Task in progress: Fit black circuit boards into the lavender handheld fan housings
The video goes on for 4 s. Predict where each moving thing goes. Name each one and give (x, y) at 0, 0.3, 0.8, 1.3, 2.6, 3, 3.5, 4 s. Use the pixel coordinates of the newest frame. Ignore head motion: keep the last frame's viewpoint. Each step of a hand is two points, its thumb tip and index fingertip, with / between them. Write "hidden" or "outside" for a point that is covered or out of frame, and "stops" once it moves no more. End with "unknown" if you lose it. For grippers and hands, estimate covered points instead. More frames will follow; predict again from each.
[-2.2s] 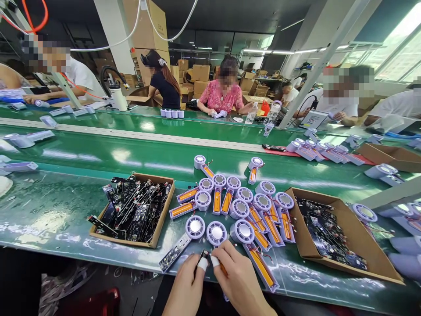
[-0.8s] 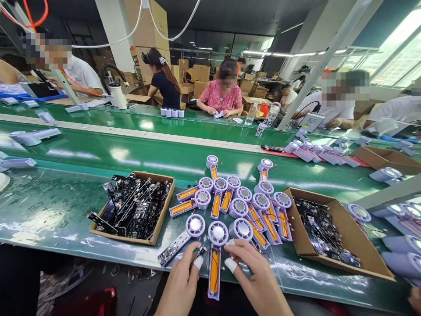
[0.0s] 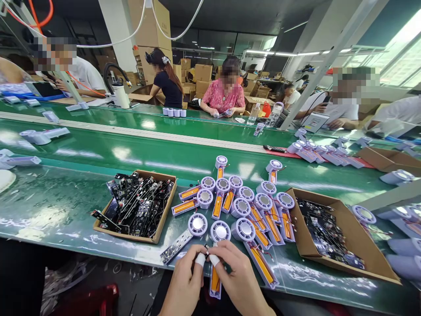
left hand: (203, 256)/(210, 256) (204, 257)/(206, 247) (207, 258)/(208, 251) (206, 258)/(208, 250) (198, 266)/(215, 251) (197, 265)/(216, 248) (203, 261)/(213, 248) (206, 263)/(208, 242)
right hand: (216, 256)/(207, 255) (220, 254)/(211, 253) (216, 253)/(209, 253) (215, 252)/(208, 254) (229, 256)/(221, 253) (218, 257)/(208, 249) (221, 261)/(211, 251) (217, 251)/(211, 253)

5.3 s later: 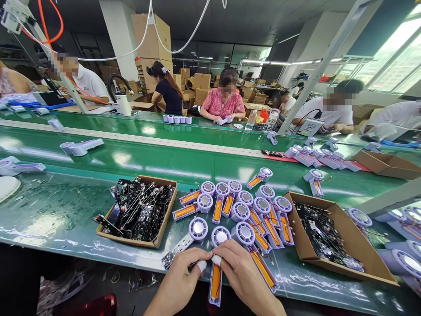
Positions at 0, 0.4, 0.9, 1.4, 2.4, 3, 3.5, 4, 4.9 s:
lavender handheld fan housing: (218, 254) (221, 258) (222, 259) (217, 256) (216, 252) (219, 263) (224, 257) (220, 253) (220, 247)
black circuit board: (197, 265) (235, 288) (238, 289) (235, 285) (236, 276) (229, 283) (233, 285) (228, 279) (223, 272)
left hand: (201, 262)/(212, 254) (210, 260)/(218, 254) (224, 261)/(227, 256) (220, 258)/(220, 247) (217, 255)/(217, 244) (215, 252)/(223, 258) (221, 259)/(219, 247) (216, 253)/(215, 242) (221, 268)/(221, 248)
right hand: (220, 255)/(208, 254) (225, 255)/(222, 255) (232, 267)/(228, 263) (230, 258)/(227, 252) (241, 272)/(232, 260) (227, 272)/(232, 302) (234, 267)/(233, 288) unknown

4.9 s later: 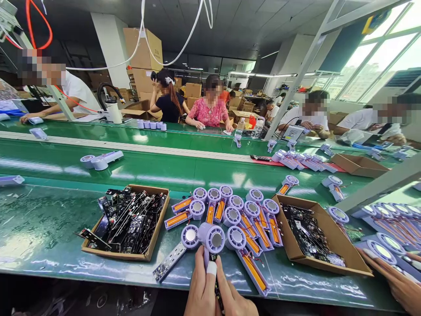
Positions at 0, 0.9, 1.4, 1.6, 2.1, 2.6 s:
lavender handheld fan housing: (212, 255) (212, 252) (212, 250) (208, 250) (198, 248) (200, 247)
black circuit board: (216, 281) (217, 271) (217, 266) (213, 264) (202, 260) (204, 259)
left hand: (214, 276)/(214, 256) (178, 264)/(182, 249) (176, 282)/(179, 263) (170, 283)/(175, 263) (175, 277)/(174, 256) (172, 281)/(175, 264)

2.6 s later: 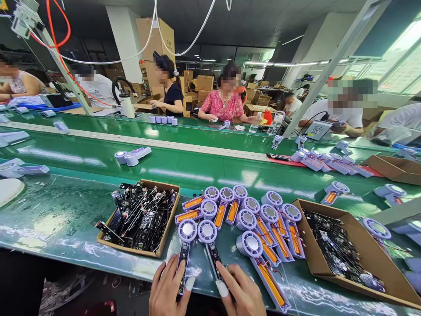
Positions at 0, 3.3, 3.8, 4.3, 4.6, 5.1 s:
lavender handheld fan housing: (211, 248) (209, 231) (212, 158) (254, 165) stops
black circuit board: (215, 261) hidden hidden (258, 171) stops
lavender fan housing with black board: (185, 248) (191, 232) (204, 159) (242, 164) stops
lavender handheld fan housing: (201, 199) (201, 199) (201, 199) (200, 196) (192, 197) (191, 227)
lavender handheld fan housing: (197, 214) (197, 214) (197, 214) (199, 211) (200, 210) (203, 240)
right hand: (225, 283)/(216, 264) (298, 178)/(290, 170) (217, 167)/(221, 163) unknown

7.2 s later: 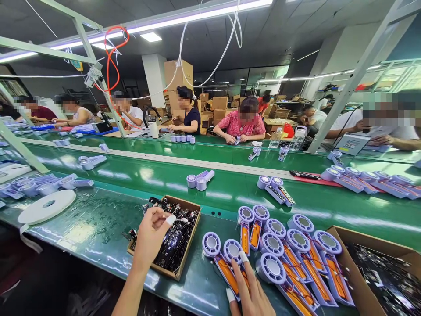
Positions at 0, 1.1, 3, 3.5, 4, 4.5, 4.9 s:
black circuit board: (160, 221) (199, 291) hidden (199, 292) (200, 290) (201, 290) (196, 301)
right hand: (242, 290)/(234, 262) (226, 273)/(214, 270) (215, 291)/(206, 291) (215, 293)/(210, 297) (216, 294)/(208, 297) (218, 292)/(206, 293) (215, 295)/(200, 292)

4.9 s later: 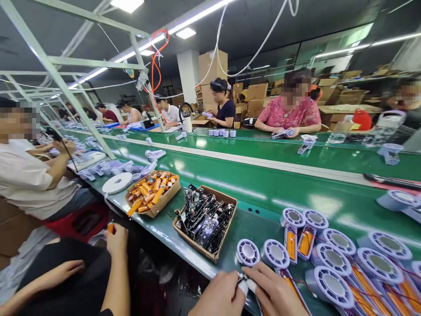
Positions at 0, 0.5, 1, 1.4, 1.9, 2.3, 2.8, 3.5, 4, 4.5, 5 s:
lavender handheld fan housing: (249, 264) (249, 264) (256, 272) stops
black circuit board: (239, 280) (239, 285) (237, 272) (239, 273) (234, 275) (236, 273) (239, 272) (239, 275) (238, 282) (229, 274) (234, 270)
left hand: (155, 225)/(159, 220) (245, 287)/(247, 290) (241, 273)/(245, 287) (209, 244)/(208, 236) (241, 274)/(239, 272) (242, 269)/(243, 265) (247, 273)/(251, 277) (244, 275)/(244, 266) (247, 282)/(250, 270) (241, 273)/(246, 268) (239, 272)/(244, 259)
right hand: (256, 283)/(240, 275) (254, 278)/(241, 279) (281, 304)/(261, 274) (271, 269)/(257, 253) (256, 268)/(252, 258) (255, 269)/(247, 262) (257, 281)/(247, 278) (259, 272)/(253, 276) (259, 277)/(252, 279) (258, 274)/(246, 266) (268, 276)/(252, 262)

